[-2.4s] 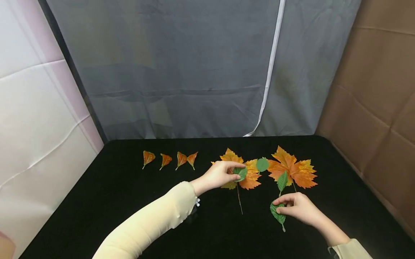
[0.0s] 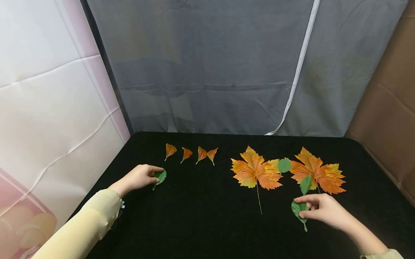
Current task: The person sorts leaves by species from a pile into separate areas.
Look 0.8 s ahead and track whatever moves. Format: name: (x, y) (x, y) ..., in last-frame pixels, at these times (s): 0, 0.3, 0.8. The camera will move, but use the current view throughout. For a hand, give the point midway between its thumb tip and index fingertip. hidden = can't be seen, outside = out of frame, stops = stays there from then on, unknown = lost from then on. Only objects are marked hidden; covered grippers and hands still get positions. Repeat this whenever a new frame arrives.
green oval leaf: (299, 210) (294, 198) (260, 182)
right hand: (287, 206) (281, 194) (248, 178)

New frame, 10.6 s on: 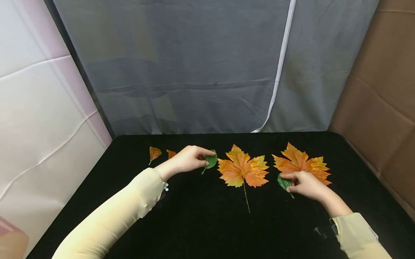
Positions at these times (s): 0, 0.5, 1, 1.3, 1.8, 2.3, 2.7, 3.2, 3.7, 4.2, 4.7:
green oval leaf: (210, 160) (184, 172) (179, 181) stops
green oval leaf: (285, 182) (284, 182) (284, 182) (285, 182) (285, 182) (285, 183) (285, 183) (285, 182) (274, 176) (223, 173) (195, 176)
left hand: (204, 159) (178, 170) (172, 181) stops
right hand: (273, 181) (273, 182) (273, 182) (273, 182) (273, 182) (272, 181) (273, 181) (273, 181) (262, 175) (214, 172) (186, 175)

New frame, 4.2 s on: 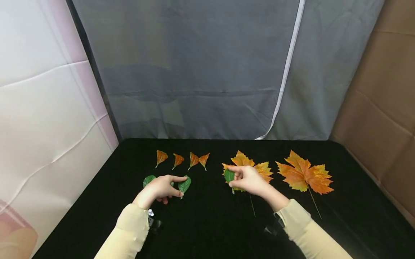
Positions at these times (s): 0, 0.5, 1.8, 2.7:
green oval leaf: (229, 176) (202, 179) (200, 183) (203, 184)
right hand: (220, 175) (192, 178) (189, 183) (196, 176)

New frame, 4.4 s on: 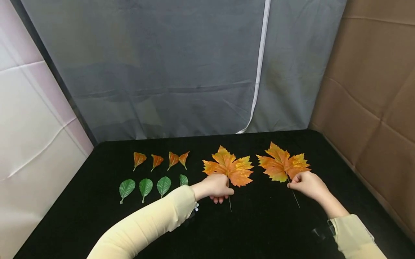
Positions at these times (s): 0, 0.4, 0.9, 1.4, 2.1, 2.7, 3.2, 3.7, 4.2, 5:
large orange maple leaf: (228, 169) (226, 166) (224, 164) (225, 162) (227, 157) (219, 147) (217, 152) (218, 155) stops
left hand: (220, 194) (210, 188) (206, 181) (207, 173) (214, 172) (211, 161) (209, 164) (208, 167) (209, 171) (209, 171)
right hand: (282, 186) (286, 183) (284, 177) stops

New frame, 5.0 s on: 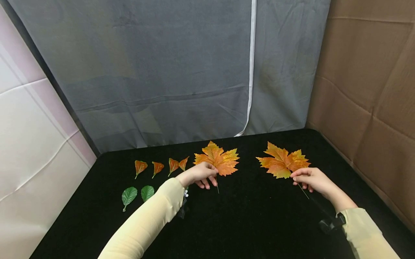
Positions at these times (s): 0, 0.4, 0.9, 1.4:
left hand: (209, 174) (209, 174) (207, 165) (210, 166)

